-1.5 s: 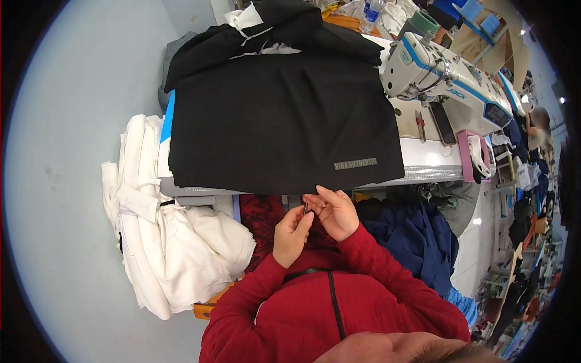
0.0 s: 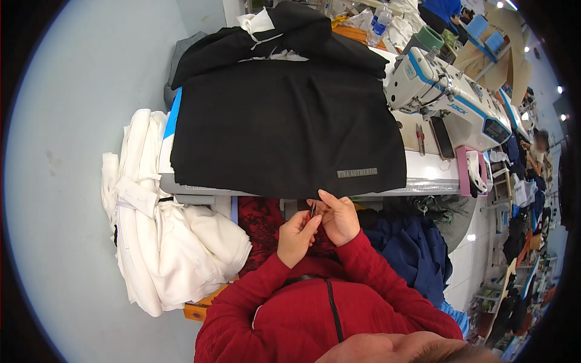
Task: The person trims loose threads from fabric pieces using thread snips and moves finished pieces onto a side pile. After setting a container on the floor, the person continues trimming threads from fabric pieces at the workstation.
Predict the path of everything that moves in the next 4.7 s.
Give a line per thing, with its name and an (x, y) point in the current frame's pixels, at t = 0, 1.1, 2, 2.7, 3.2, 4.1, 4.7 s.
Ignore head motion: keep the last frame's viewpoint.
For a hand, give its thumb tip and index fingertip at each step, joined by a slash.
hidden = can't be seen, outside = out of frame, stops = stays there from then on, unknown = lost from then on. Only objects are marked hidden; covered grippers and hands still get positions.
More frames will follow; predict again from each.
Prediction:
red-handled thread snips: (312, 212) (313, 206) (302, 189) (293, 158) (277, 150) (290, 208) (310, 214)
black fabric panel with logo: (287, 129) (285, 130) (303, 131) (301, 124) (308, 125) (298, 131) (289, 129)
left hand: (317, 218)/(317, 218) (318, 212)/(318, 217) (302, 191)/(302, 182) (305, 165)/(287, 173) (291, 154)/(285, 158) (293, 206)/(292, 199) (315, 220)/(314, 218)
right hand: (324, 191)/(322, 200) (326, 192)/(315, 203) (338, 180)/(326, 186) (359, 164)/(348, 177) (370, 161)/(356, 159) (328, 184)/(321, 182) (328, 190)/(323, 194)

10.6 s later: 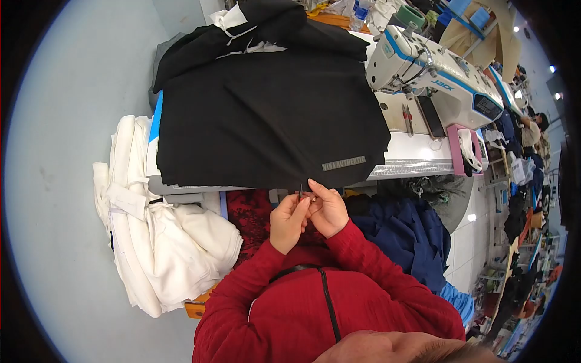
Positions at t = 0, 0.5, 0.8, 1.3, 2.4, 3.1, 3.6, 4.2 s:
red-handled thread snips: (301, 194) (301, 194) (302, 195) (277, 206) (231, 195) (201, 132) (200, 175) (192, 155)
black fabric panel with logo: (270, 118) (270, 118) (271, 120) (282, 117) (292, 120) (310, 113) (288, 117) (299, 114)
right hand: (315, 180)/(309, 190) (314, 181)/(309, 191) (315, 183)/(308, 193) (318, 181)/(310, 180) (275, 192)/(256, 202) (331, 116)/(311, 108) (295, 165)/(289, 162) (310, 145)/(297, 140)

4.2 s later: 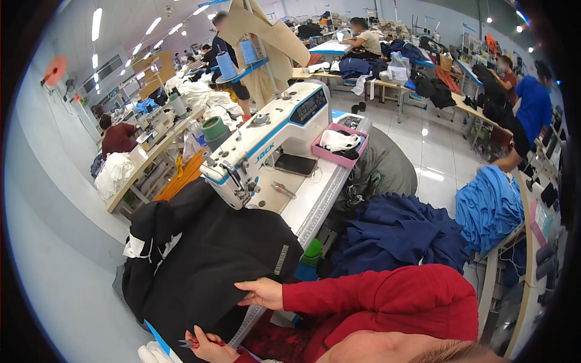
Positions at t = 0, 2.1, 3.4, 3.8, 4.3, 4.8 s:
red-handled thread snips: (191, 344) (256, 326) stops
black fabric panel with logo: (216, 276) (204, 297) (206, 294) stops
left hand: (196, 329)/(190, 328) (258, 325)/(264, 323) (258, 324)/(264, 322) unknown
right hand: (238, 285)/(232, 288) (251, 316)/(252, 321) stops

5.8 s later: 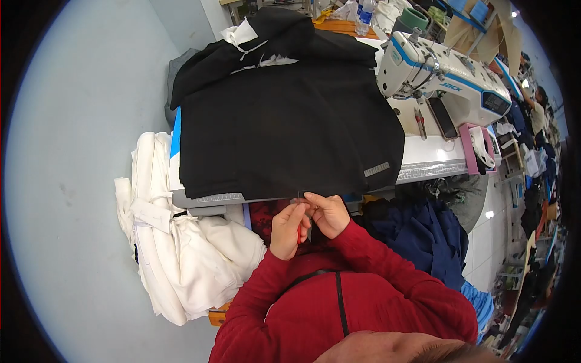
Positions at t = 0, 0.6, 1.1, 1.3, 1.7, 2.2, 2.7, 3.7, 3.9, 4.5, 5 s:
red-handled thread snips: (300, 218) (301, 203) (301, 203) (301, 204) (279, 220) hidden hidden (151, 141) (281, 158) (362, 169) (361, 165)
black fabric panel with logo: (286, 132) (286, 132) (287, 132) (289, 133) (295, 134) (221, 213) (80, 343) (122, 201) stops
left hand: (300, 206)/(308, 208) (304, 207)/(311, 210) (303, 207)/(310, 212) (303, 206)/(310, 212) (273, 202)/(285, 203) (137, 300)/(96, 293) unknown
right hand: (311, 195)/(304, 197) (311, 196)/(305, 199) (311, 197)/(305, 200) (311, 198)/(305, 196) (315, 205)/(308, 194) (300, 259)/(288, 253) (300, 244)/(290, 238) (303, 239)/(294, 235) (312, 229)/(303, 226) (337, 207)/(328, 205) (338, 189)/(330, 171)

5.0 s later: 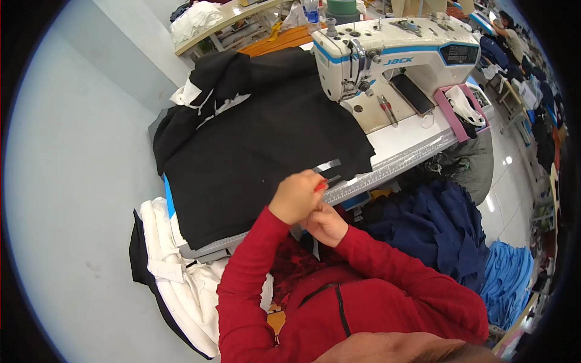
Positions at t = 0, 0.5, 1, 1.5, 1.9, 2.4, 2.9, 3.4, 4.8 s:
red-handled thread snips: (324, 184) (254, 242) (220, 168) (245, 222) (257, 236) (221, 243) (206, 239) (228, 265) (287, 238)
black fabric panel with logo: (263, 162) (266, 163) (261, 140) (263, 156) (265, 161) (266, 162) stops
left hand: (322, 187)/(320, 181) (263, 232)/(258, 225) (234, 172)/(231, 176) (256, 219)/(249, 216) (264, 223)/(265, 210) (232, 230)/(227, 224) (217, 227)/(208, 220) (229, 257)/(229, 249) (293, 239)/(296, 238)
right hand: (307, 214)/(296, 199) (297, 193)/(295, 201) (283, 144)/(286, 148) (274, 172)/(262, 181) (297, 182)/(286, 176) (298, 206)/(293, 205) (295, 199)/(290, 195) (294, 220)/(289, 219) (291, 223)/(290, 227)

